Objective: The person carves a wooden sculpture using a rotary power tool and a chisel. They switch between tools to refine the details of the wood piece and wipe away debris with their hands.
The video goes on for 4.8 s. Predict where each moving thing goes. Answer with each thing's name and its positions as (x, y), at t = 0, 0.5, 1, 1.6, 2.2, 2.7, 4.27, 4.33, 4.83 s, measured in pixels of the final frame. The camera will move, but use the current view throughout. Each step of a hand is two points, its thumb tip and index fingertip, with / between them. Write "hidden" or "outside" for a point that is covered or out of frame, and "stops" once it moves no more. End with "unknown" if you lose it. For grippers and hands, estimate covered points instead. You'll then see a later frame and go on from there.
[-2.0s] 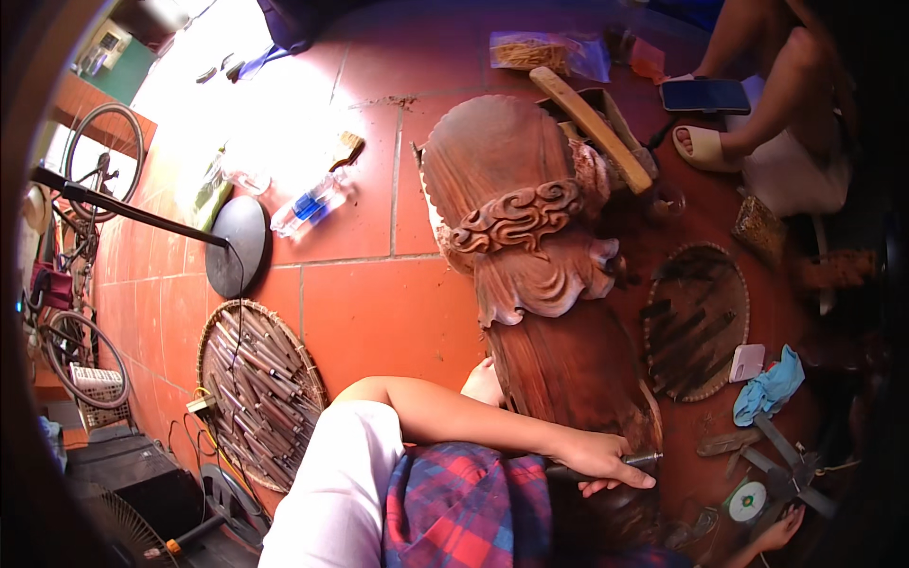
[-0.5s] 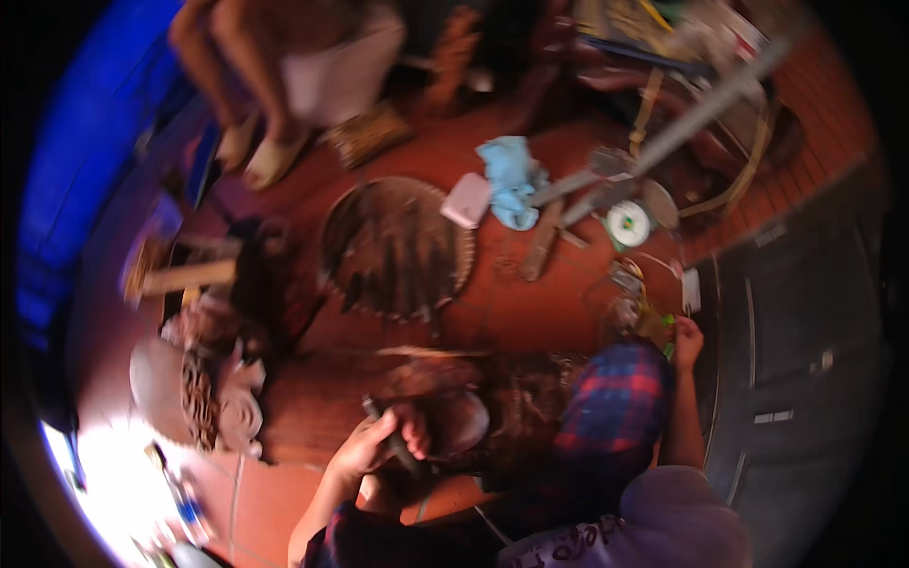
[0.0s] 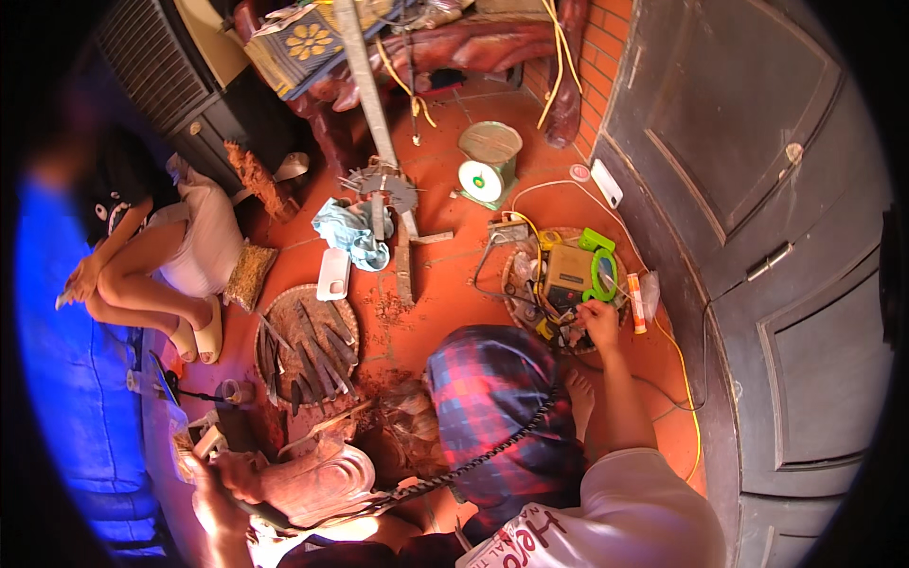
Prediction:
black rotary tool handpiece: (234, 500) (306, 529) (318, 520) (304, 533) (284, 488) hidden (315, 469) (314, 469) (305, 470)
clear plastic bit case: (523, 273) (523, 273) (523, 273) (521, 280) (338, 385) (270, 479) (386, 446) (382, 444) (371, 444)
left hand: (189, 455)/(230, 484) (237, 500)/(296, 541) (272, 472)/(314, 509) (271, 495)/(311, 529) (251, 438)/(296, 455) (210, 457)/(227, 437) (323, 441)/(334, 451) (324, 440)/(335, 452) (311, 433)/(326, 462)
right hand: (578, 307)/(579, 309) (604, 318)/(605, 315) (512, 310)/(517, 307) (524, 298)/(526, 267) (376, 417)/(339, 310) (294, 541)/(271, 535) (366, 414)/(349, 396) (365, 411)/(349, 396) (356, 403)/(341, 399)

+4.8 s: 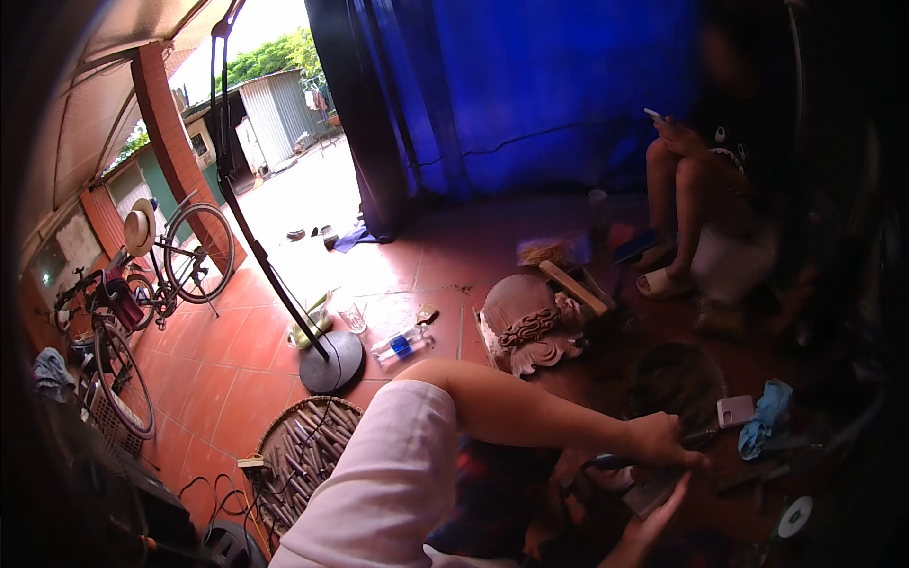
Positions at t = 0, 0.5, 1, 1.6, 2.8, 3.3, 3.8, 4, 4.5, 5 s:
black rotary tool handpiece: (653, 449) (647, 455) (645, 450) (644, 473) (642, 496) (643, 498) (641, 501) (626, 503) (632, 446) (643, 452)
clear plastic bit case: (652, 493) (648, 494) (644, 493) (683, 486) (672, 494) (671, 499) (669, 511) (658, 518) (692, 496) (695, 491)
left hand: (704, 463)/(654, 464) (693, 469)/(656, 463) (685, 473)/(659, 460) (643, 516)/(680, 462) (633, 536)/(680, 463) (632, 542)/(677, 474) (623, 539)/(676, 485) (613, 534)/(664, 489) (666, 462)/(671, 455) (689, 459)/(680, 462)
right hand: (690, 480)/(680, 460) (678, 486)/(683, 470) (677, 484)/(683, 463) (710, 488)/(711, 468) (650, 522)/(692, 465) (648, 528)/(682, 476) (646, 541)/(689, 477) (638, 542)/(685, 477) (672, 539)/(716, 488) (651, 527)/(716, 501)

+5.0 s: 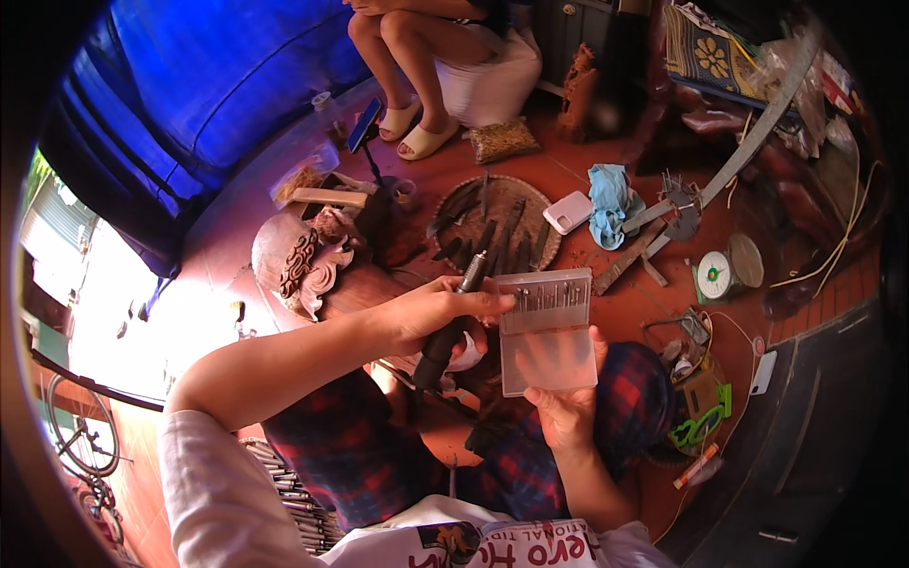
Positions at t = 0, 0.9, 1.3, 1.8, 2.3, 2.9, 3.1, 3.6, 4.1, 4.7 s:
black rotary tool handpiece: (449, 324) (467, 309) (467, 339) (474, 353) (472, 348) (468, 373) (465, 351) (452, 305) (423, 284) (343, 285)
clear plastic bit case: (547, 332) (542, 356) (549, 353) (546, 365) (536, 369) (541, 367) (533, 373) (513, 388) (628, 334) (639, 292)
left hand: (508, 304)/(509, 308) (527, 330)/(521, 289) (507, 339)/(519, 316) (489, 360)/(526, 314) (488, 356)/(506, 331) (484, 375)/(505, 359) (494, 358)/(500, 343) (490, 329)/(486, 311) (486, 299)/(484, 268) (394, 302)/(394, 274)
right hand: (527, 391)/(590, 323) (581, 356)/(561, 329) (590, 356)/(562, 330) (592, 358)/(559, 333) (581, 359)/(548, 341) (583, 350)/(541, 335) (577, 350)/(533, 334) (537, 367)/(525, 347) (647, 316)/(639, 302) (651, 283)/(651, 272)

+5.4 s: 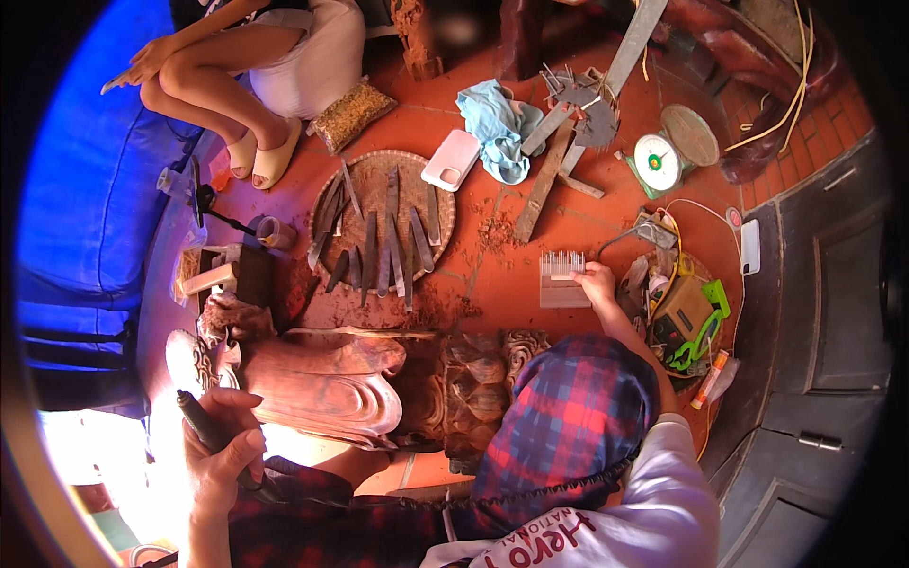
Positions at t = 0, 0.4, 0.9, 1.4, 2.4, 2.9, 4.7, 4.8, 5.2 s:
black rotary tool handpiece: (220, 443) (227, 438) (235, 432) (240, 435) (237, 450) (432, 552) (417, 532) (419, 530) (435, 525)
thin metal carving bit: hidden hidden hidden (571, 253) (606, 286) (664, 345) (419, 506) (420, 502) (423, 489)
right hand: (568, 275)/(578, 269) (576, 276)/(589, 270) (573, 251)/(573, 249) (572, 237)/(572, 238) (591, 261)/(589, 236) (680, 361)/(681, 336) (419, 502)/(410, 489) (420, 501)/(413, 488) (428, 485)/(421, 472)

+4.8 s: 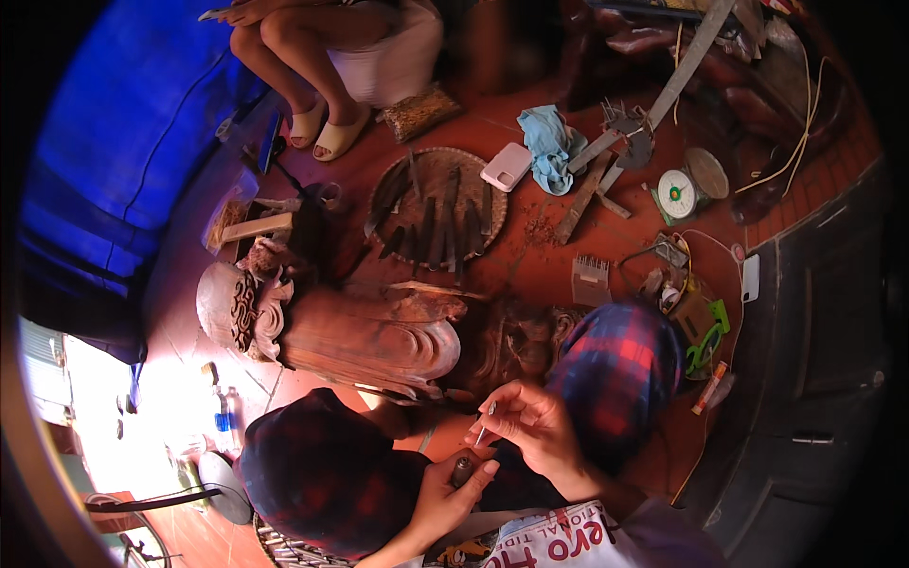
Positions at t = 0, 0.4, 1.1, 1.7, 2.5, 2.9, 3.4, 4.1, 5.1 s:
black rotary tool handpiece: (462, 473) (472, 474) (470, 468) (470, 460) (477, 479) (474, 475) (483, 471) (497, 482) (487, 470)
thin metal carving bit: (484, 425) (485, 414) (479, 428) (470, 433) (482, 435) (475, 428) (430, 416) (387, 450) (427, 425)
left hand: (493, 464)/(490, 474) (501, 463)/(493, 472) (501, 453)/(495, 432) (498, 450)/(495, 446) (471, 446)/(495, 472) (455, 441)/(487, 462) (391, 428)/(425, 396) (335, 435)/(348, 422) (387, 418)/(417, 405)
right hand: (486, 421)/(479, 410) (491, 409)/(484, 399) (481, 418)/(474, 407) (478, 429)/(465, 409) (485, 413)/(481, 419) (477, 411)/(465, 409) (499, 455)/(487, 497) (499, 482)/(492, 493) (485, 476)/(483, 479)

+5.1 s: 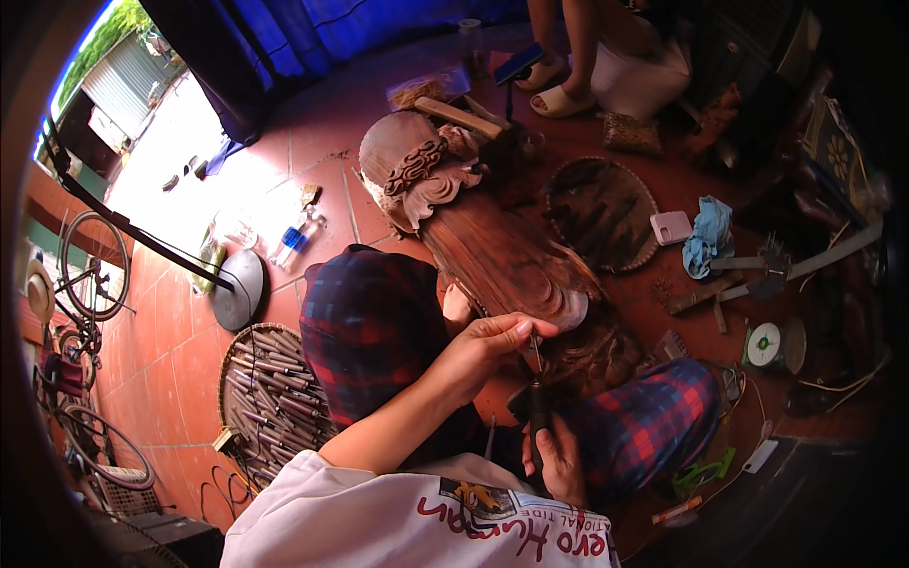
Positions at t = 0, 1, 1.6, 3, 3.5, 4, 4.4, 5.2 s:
black rotary tool handpiece: (540, 426) (542, 422) (542, 423) (506, 426) (533, 467) (539, 468) (538, 465) (545, 451)
thin metal carving bit: (537, 355) (536, 360) (539, 364) (511, 365) (549, 406) (564, 409) stops
left hand: (526, 325)/(549, 332) (529, 324)/(552, 337) (539, 334)/(543, 347) (523, 339)/(530, 353) (544, 417)/(547, 427) (558, 429)/(550, 464) (554, 427)/(551, 461) (557, 425)/(552, 453)
right hand: (538, 429)/(527, 433) (541, 427)/(528, 425) (544, 421)/(526, 423) (511, 426)/(487, 436) (548, 449)/(518, 464) (563, 449)/(525, 468) (562, 446)/(527, 468) (564, 439)/(532, 462)

